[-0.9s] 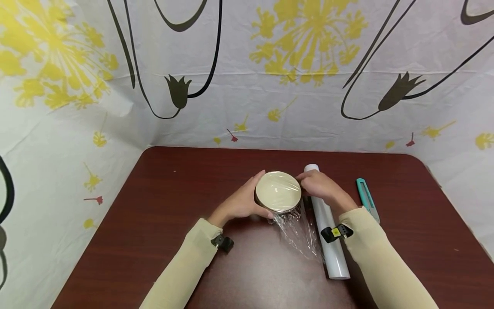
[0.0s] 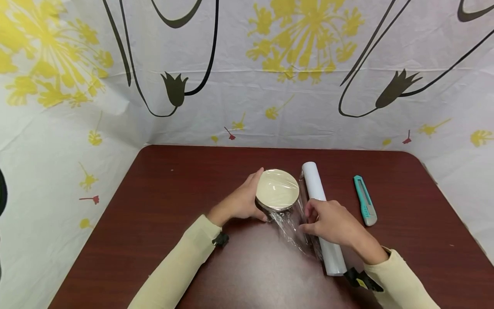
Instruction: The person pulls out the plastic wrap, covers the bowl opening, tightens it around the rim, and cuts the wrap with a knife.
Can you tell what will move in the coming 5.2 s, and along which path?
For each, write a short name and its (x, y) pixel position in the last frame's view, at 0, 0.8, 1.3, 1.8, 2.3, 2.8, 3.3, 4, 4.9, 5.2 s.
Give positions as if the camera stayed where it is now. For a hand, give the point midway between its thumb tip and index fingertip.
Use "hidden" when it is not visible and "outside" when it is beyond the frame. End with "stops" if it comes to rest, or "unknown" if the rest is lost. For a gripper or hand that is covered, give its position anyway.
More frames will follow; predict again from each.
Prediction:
clear plastic wrap sheet: (287, 211) (285, 204) (285, 202) (284, 200) (284, 200) (284, 200) (283, 199) stops
white roll of plastic wrap: (322, 217) (322, 217) (322, 217) (322, 217) (324, 216) (331, 212) (329, 209) (330, 208) (338, 207) (341, 209)
right hand: (306, 225) (307, 220) (307, 214) (303, 212) (300, 213) (300, 217) (298, 215) (297, 211) (302, 214) (298, 218)

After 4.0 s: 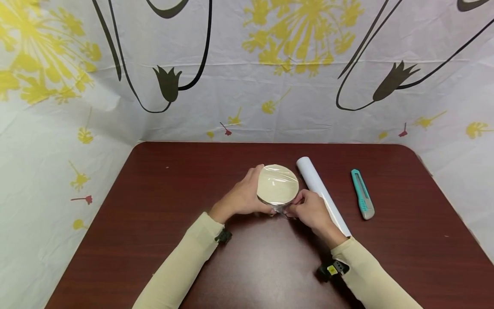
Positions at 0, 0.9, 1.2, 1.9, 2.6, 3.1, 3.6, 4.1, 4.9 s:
white roll of plastic wrap: (328, 203) (336, 202) (339, 204) (341, 204) (340, 204) (344, 202) (346, 202) (349, 202) (354, 205)
right hand: (295, 207) (301, 210) (297, 214) (292, 210) (298, 209) (304, 198) (306, 186) stops

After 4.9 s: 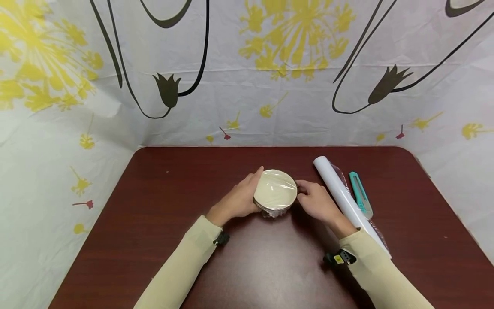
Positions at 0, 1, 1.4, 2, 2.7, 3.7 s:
left hand: (266, 187) (263, 193) (267, 196) (271, 196) (283, 192) (279, 193)
right hand: (300, 187) (292, 217) (287, 216) (288, 216) (292, 219) (292, 216)

